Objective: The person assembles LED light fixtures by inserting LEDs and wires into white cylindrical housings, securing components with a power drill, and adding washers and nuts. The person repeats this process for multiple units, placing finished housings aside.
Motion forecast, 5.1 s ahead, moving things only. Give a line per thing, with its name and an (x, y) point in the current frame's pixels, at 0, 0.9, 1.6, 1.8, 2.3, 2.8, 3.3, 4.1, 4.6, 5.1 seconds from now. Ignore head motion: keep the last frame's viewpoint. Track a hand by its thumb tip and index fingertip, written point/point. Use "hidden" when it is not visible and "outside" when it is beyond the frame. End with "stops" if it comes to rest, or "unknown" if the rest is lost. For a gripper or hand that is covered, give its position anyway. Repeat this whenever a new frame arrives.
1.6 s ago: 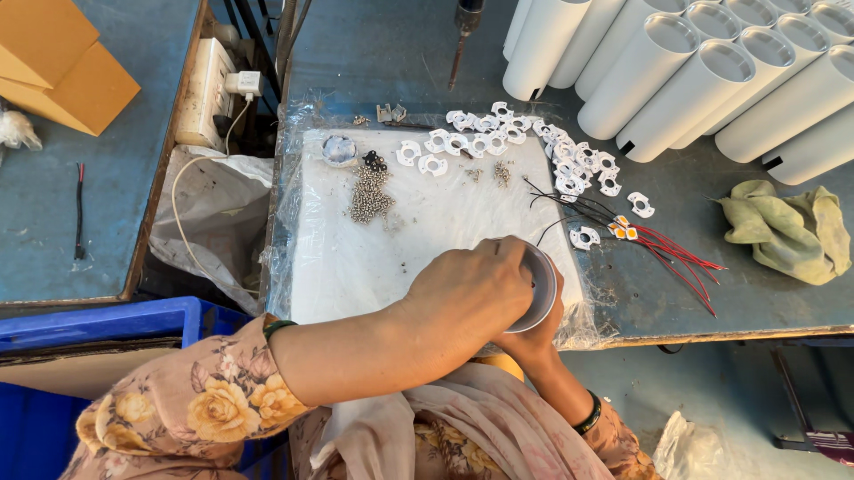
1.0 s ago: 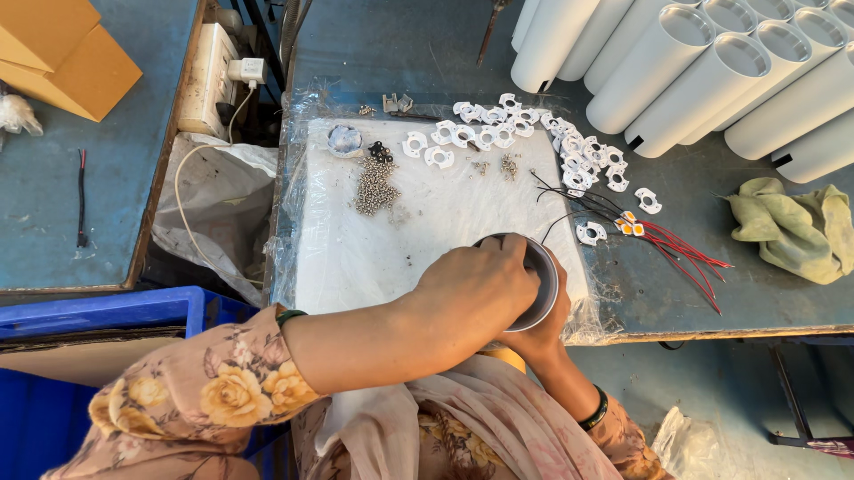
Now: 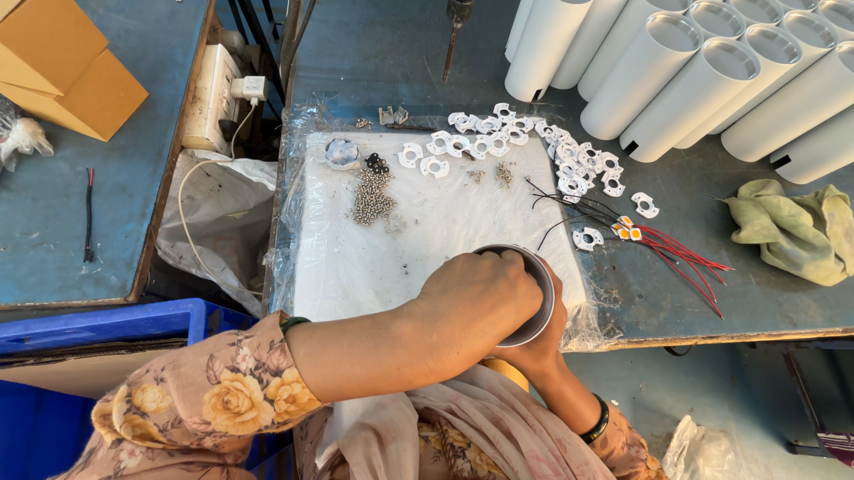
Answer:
white cylindrical housing: (528, 296) (511, 301) (515, 302) (511, 302) (508, 307) (498, 294) (494, 295) (500, 296) stops
left hand: (487, 324)/(503, 294) (465, 328)/(478, 305) (480, 322)/(486, 315) (480, 321)/(487, 314) (462, 330)/(473, 311) (464, 389)/(510, 292) (472, 380)/(498, 270) (461, 371)/(510, 279) (472, 343)/(493, 270) (414, 306)/(400, 293)
right hand: (466, 336)/(531, 259) (453, 342)/(515, 262) (454, 337)/(519, 263) (454, 336)/(515, 262) (457, 344)/(513, 265) (472, 341)/(513, 259) (461, 341)/(504, 258) (473, 342)/(507, 263) (467, 343)/(506, 259) (466, 334)/(525, 270)

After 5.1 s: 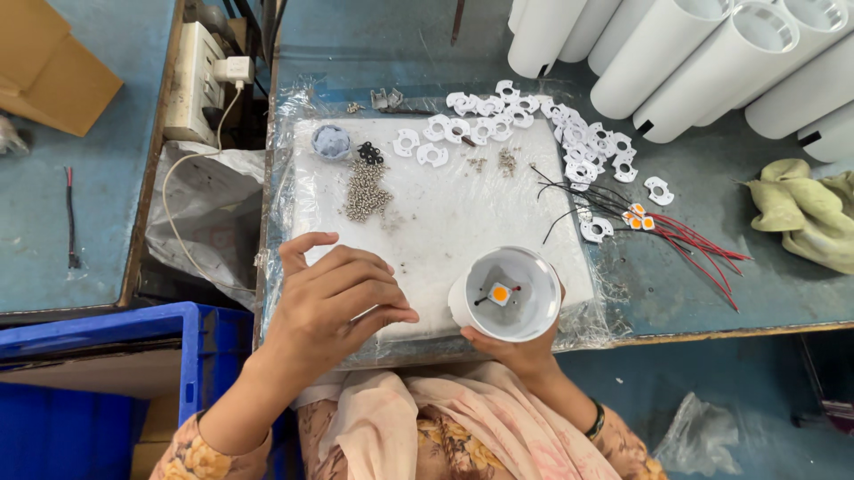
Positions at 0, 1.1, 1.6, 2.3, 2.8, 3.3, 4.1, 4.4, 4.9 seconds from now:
white cylindrical housing: (506, 295) (487, 304) (491, 326) (512, 298) (547, 293) (559, 268) (553, 281) (527, 298) (504, 306)
yellow LED chip with wires: (499, 293) (482, 302) (487, 318) (507, 296) (542, 293) (558, 266) (551, 278) (520, 297) (498, 303)
white plastic LED holder ring: (431, 155) hidden (406, 272) hidden hidden hidden hidden (365, 390) (392, 311)
left hand: (410, 316)/(394, 303) (457, 267)/(483, 231) (422, 285)/(421, 252) (368, 318)/(369, 327) (361, 375)/(365, 369) (413, 367)/(422, 366) (392, 353)/(395, 345) (356, 384)/(370, 366) (458, 209)/(454, 202)
right hand: (468, 334)/(530, 266) (466, 339)/(483, 287) (470, 319)/(487, 272) (480, 339)/(478, 299) (499, 336)/(497, 311) (508, 315)/(528, 274) (503, 328)/(514, 285) (485, 345)/(493, 280) (471, 354)/(487, 285)

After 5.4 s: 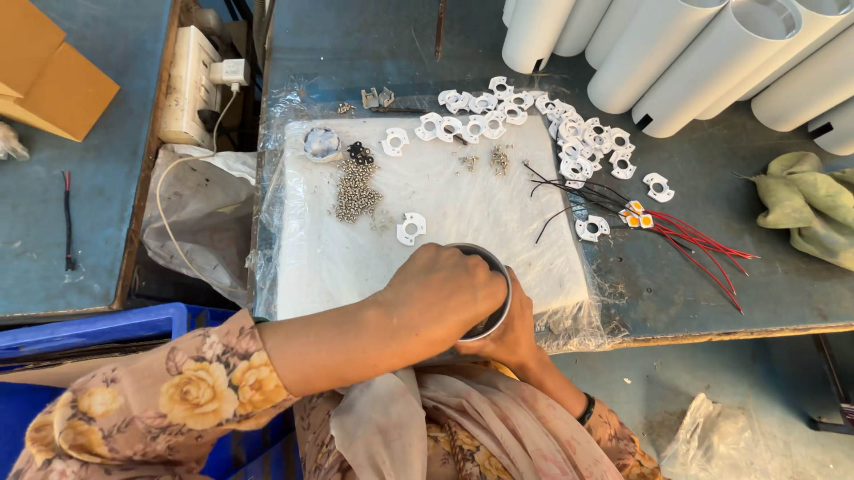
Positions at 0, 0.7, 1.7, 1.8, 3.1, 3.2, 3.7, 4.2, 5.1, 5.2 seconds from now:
white cylindrical housing: (483, 293) (462, 292) (428, 299) (430, 299) (507, 325) (511, 319) (513, 299) (510, 299) (499, 316) (492, 316)
yellow LED chip with wires: hidden hidden hidden hidden hidden hidden (505, 299) (502, 299) (488, 304) (486, 305)
white plastic LED holder ring: (411, 228) (411, 228) (411, 228) (411, 228) (411, 228) (411, 228) (411, 228) (414, 212) (477, 287) (492, 304)
left hand: (460, 316)/(467, 295) (445, 295)/(440, 287) (403, 303)/(394, 300) (404, 302)/(395, 298) (458, 397)/(471, 325) (464, 400)/(477, 323) (395, 231)/(390, 228) (426, 225)/(440, 190) (473, 320)/(477, 300) (457, 354)/(464, 315)
right hand: (450, 336)/(483, 270) (436, 336)/(473, 262) (425, 335)/(450, 266) (426, 335)/(450, 265) (467, 358)/(471, 288) (467, 353)/(471, 284) (473, 344)/(485, 275) (471, 340)/(483, 284) (457, 346)/(464, 292) (457, 345)/(463, 292)

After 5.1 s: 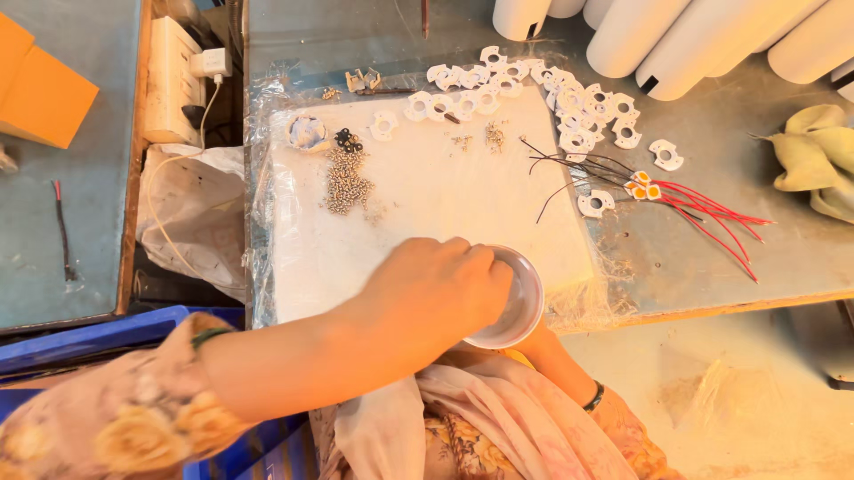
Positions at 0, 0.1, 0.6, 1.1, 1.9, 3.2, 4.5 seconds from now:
white cylindrical housing: (504, 297) (497, 298) (499, 293) (502, 303) (515, 313) (512, 320) (509, 323)
yellow LED chip with wires: (493, 286) (491, 287) (483, 290) (486, 298) (497, 304) hidden hidden
white plastic LED holder ring: (474, 275) (490, 293) (487, 294) (486, 297) (491, 295) (494, 299) (494, 301)
left hand: (474, 308)/(477, 288) (457, 345)/(462, 305) (444, 366)/(454, 313) (452, 377)/(454, 327) (456, 328)/(452, 331) (453, 338)/(457, 335) (456, 341)/(452, 334)
right hand: (463, 330)/(467, 276) (463, 329)/(466, 275) (465, 320)/(469, 267) (473, 308)/(467, 268) (479, 305)/(474, 270) (480, 308)/(472, 277) (483, 285)/(471, 273)

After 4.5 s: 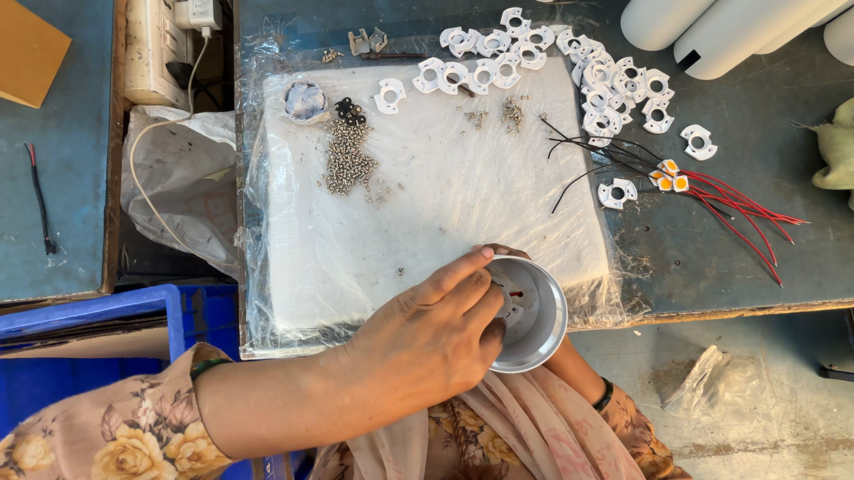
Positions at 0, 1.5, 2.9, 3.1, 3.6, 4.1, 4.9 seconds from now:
white cylindrical housing: (515, 313) (522, 278) (500, 310) (500, 308) (494, 302) (517, 301) (518, 305)
yellow LED chip with wires: hidden (512, 276) (491, 300) (491, 299) (485, 295) hidden hidden
white plastic LED holder ring: (507, 303) (512, 277) (491, 302) (491, 300) (485, 296) hidden hidden
left hand: (463, 341)/(460, 333) (364, 164)/(358, 182) (454, 132)/(453, 126) (461, 141)/(459, 134) (469, 148)/(461, 142) (512, 312)/(519, 288) (510, 311)/(516, 293)
right hand: (490, 274)/(477, 260) (480, 319)/(494, 256) (490, 318)/(521, 275) (491, 318)/(522, 275) (493, 323)/(520, 279) (498, 319)/(518, 290) (489, 319)/(514, 289)

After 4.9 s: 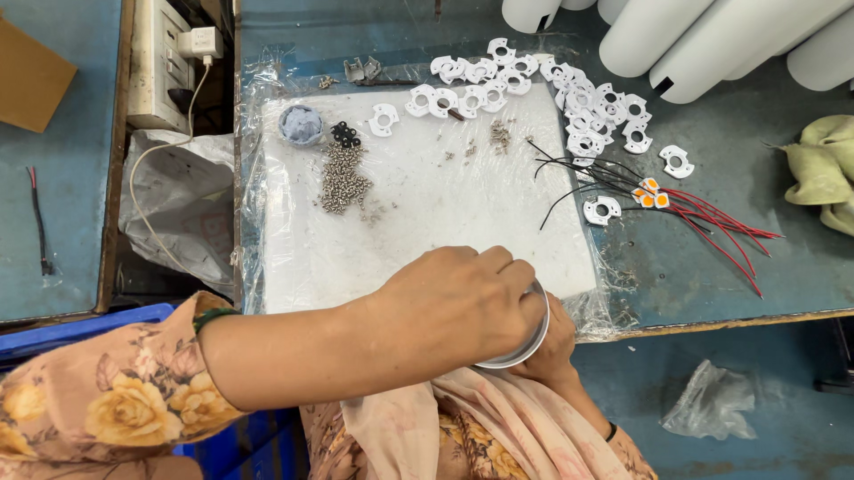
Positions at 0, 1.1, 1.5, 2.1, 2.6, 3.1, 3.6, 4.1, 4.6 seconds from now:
white cylindrical housing: (510, 320) (500, 310) (500, 289) (509, 288) (519, 296) (519, 295) (520, 295) (520, 296) (523, 307)
green electric screwdriver: outside outside outside (555, 123) (739, 307) (718, 295) (715, 292) (708, 299) (687, 332)
left hand: (498, 323)/(504, 306) (455, 347)/(459, 337) (459, 314)/(467, 318) (460, 320)/(475, 317) (461, 334)/(467, 333) (462, 337)/(470, 332) (460, 340)/(468, 333) (461, 340)/(467, 335) (453, 351)/(460, 348)
right hand: (481, 334)/(505, 303) (568, 322)/(560, 273) outside unknown

